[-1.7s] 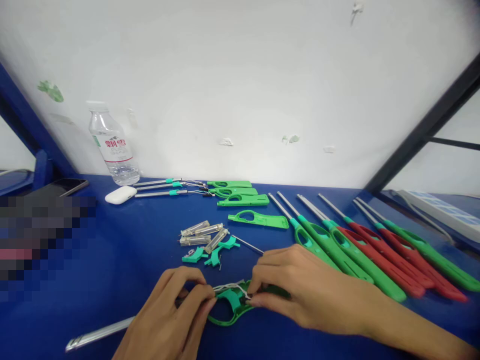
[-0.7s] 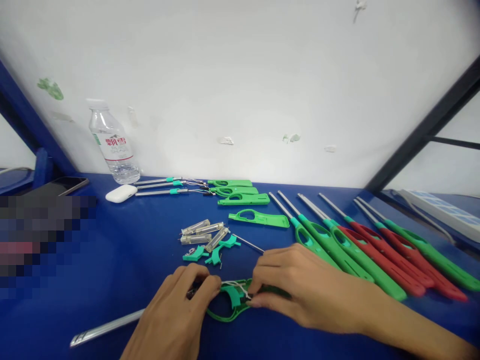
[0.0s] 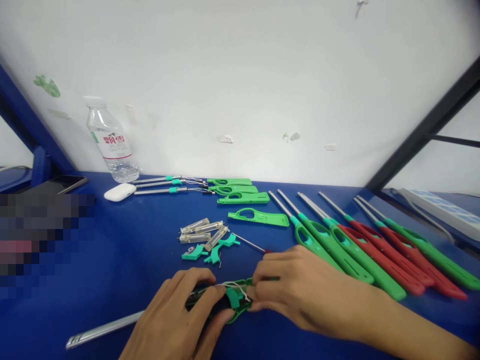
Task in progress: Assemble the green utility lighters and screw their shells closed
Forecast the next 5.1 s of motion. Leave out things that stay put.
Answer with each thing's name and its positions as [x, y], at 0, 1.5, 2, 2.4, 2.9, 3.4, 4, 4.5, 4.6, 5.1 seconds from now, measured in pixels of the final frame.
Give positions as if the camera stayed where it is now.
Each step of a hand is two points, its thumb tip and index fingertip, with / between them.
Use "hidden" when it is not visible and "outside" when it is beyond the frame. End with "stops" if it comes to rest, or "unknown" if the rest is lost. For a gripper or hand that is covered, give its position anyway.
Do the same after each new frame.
right hand: [249, 304]/[259, 310] [253, 311]/[249, 311] [255, 312]/[254, 315] [254, 313]/[255, 316] [242, 300]/[231, 282] [240, 302]/[224, 286] [241, 303]/[231, 293] [245, 288]/[229, 281] [245, 275]/[232, 270] [222, 243]/[217, 243]

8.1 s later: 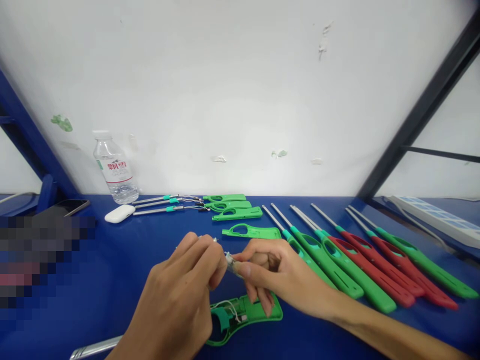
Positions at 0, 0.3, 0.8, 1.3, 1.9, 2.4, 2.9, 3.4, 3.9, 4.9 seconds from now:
clear lighter gas tank: [241, 262] [243, 267] [255, 261] [250, 289] [250, 285] [248, 298] [246, 302] [245, 305] [244, 311] [246, 312]
small white valve ring: [228, 258] [230, 264] [242, 254] [240, 296] [240, 292] [239, 306] [237, 310] [236, 314] [236, 319] [238, 324]
left hand: [200, 257]/[212, 290] [199, 262]/[213, 294] [207, 288]/[222, 303] [203, 307]/[218, 317] [208, 298]/[218, 317] [207, 293]/[209, 314] [208, 287]/[207, 307] [201, 298]/[212, 303] [199, 296]/[213, 302] [206, 293]/[216, 313]
right hand: [230, 278]/[235, 278] [234, 275]/[245, 283] [235, 286]/[252, 281] [239, 302]/[240, 308] [236, 299]/[238, 305] [236, 317]/[223, 317] [235, 318]/[219, 314] [238, 321]/[216, 319] [239, 319]/[222, 325] [238, 329]/[229, 334]

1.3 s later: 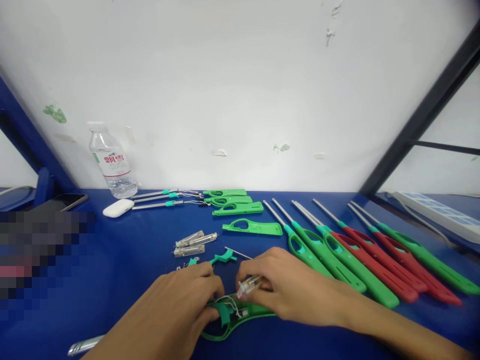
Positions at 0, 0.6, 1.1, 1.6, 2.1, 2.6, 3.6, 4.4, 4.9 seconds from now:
clear lighter gas tank: [251, 285] [251, 281] [249, 294] [247, 298] [247, 302] [246, 307] [248, 309] [251, 281] [251, 280]
small white valve ring: [241, 291] [240, 287] [240, 301] [238, 305] [237, 309] [236, 313] [238, 319] [240, 284] [239, 284]
left hand: [203, 301]/[218, 312] [208, 293]/[218, 311] [206, 288]/[209, 309] [208, 282]/[207, 302] [201, 293]/[212, 298] [199, 291]/[213, 297] [206, 288]/[216, 308] [207, 287]/[216, 303] [207, 288]/[216, 302]
right hand: [239, 297]/[241, 303] [236, 294]/[238, 300] [236, 312]/[223, 312] [235, 313]/[219, 309] [238, 316]/[216, 314] [239, 314]/[222, 319] [238, 324]/[229, 329] [242, 289]/[252, 298] [243, 287]/[254, 299]

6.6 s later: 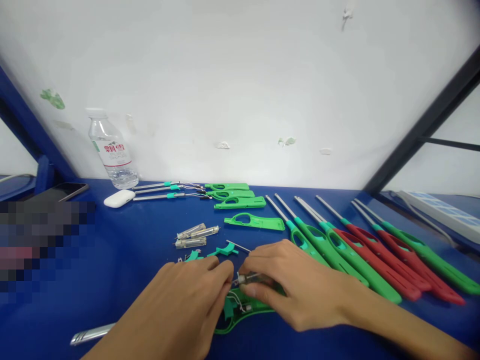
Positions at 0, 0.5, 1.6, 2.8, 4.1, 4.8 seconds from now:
right hand: [243, 288]/[257, 296] [243, 292]/[247, 296] [240, 294]/[245, 299] [239, 292]/[243, 297] [240, 289]/[250, 298] [237, 290]/[248, 298]

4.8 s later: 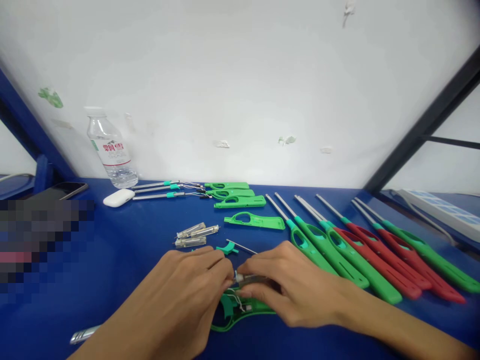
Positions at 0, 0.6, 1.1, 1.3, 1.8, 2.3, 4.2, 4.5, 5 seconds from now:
open green lighter body with metal nozzle: [227, 307] [228, 306] [228, 307] [227, 306] [227, 307] [225, 308] hidden [218, 314] [217, 314]
clear lighter gas tank: [248, 278] [247, 274] [244, 274] [242, 276] [243, 278] [249, 275] [252, 283] [243, 301] [243, 300]
small white valve ring: [237, 277] [235, 274] [235, 274] [235, 275] [236, 278] [238, 275] [238, 286] [228, 306] [229, 304]
left hand: [210, 278]/[222, 298] [216, 272]/[221, 297] [211, 280]/[220, 298] [208, 284]/[221, 299] [202, 289]/[222, 298] [207, 279]/[222, 293] unknown
right hand: [237, 290]/[248, 297] [237, 283]/[239, 286] [238, 281]/[241, 281] [239, 282]/[242, 282] [241, 283]/[237, 282] [240, 289]/[244, 283] [239, 302]/[239, 293] [231, 322]/[219, 308] [231, 321]/[218, 307]

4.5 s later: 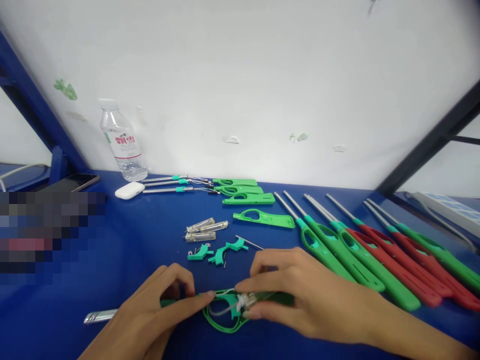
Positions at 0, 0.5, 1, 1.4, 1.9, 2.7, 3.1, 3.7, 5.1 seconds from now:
clear lighter gas tank: [256, 297] [256, 296] [259, 292] [260, 296] [259, 302] [269, 279] [271, 280] [272, 284] [265, 296]
small white valve ring: [241, 301] [241, 299] [243, 296] [243, 299] [244, 304] [251, 281] [253, 282] [254, 288] [251, 298]
left hand: [178, 307]/[204, 311] [171, 305]/[206, 309] [172, 303]/[208, 307] [176, 301]/[211, 304] [174, 302]/[207, 308] [174, 303]/[216, 296] [173, 307]/[215, 291] [167, 307]/[219, 299] [173, 307]/[215, 294]
right hand: [245, 317]/[231, 303] [244, 317]/[230, 302] [245, 312]/[236, 305] [246, 316]/[236, 307] [248, 322]/[237, 309] [252, 296]/[246, 287] [256, 299]/[254, 290] [262, 300]/[258, 293] [279, 292]/[263, 305]

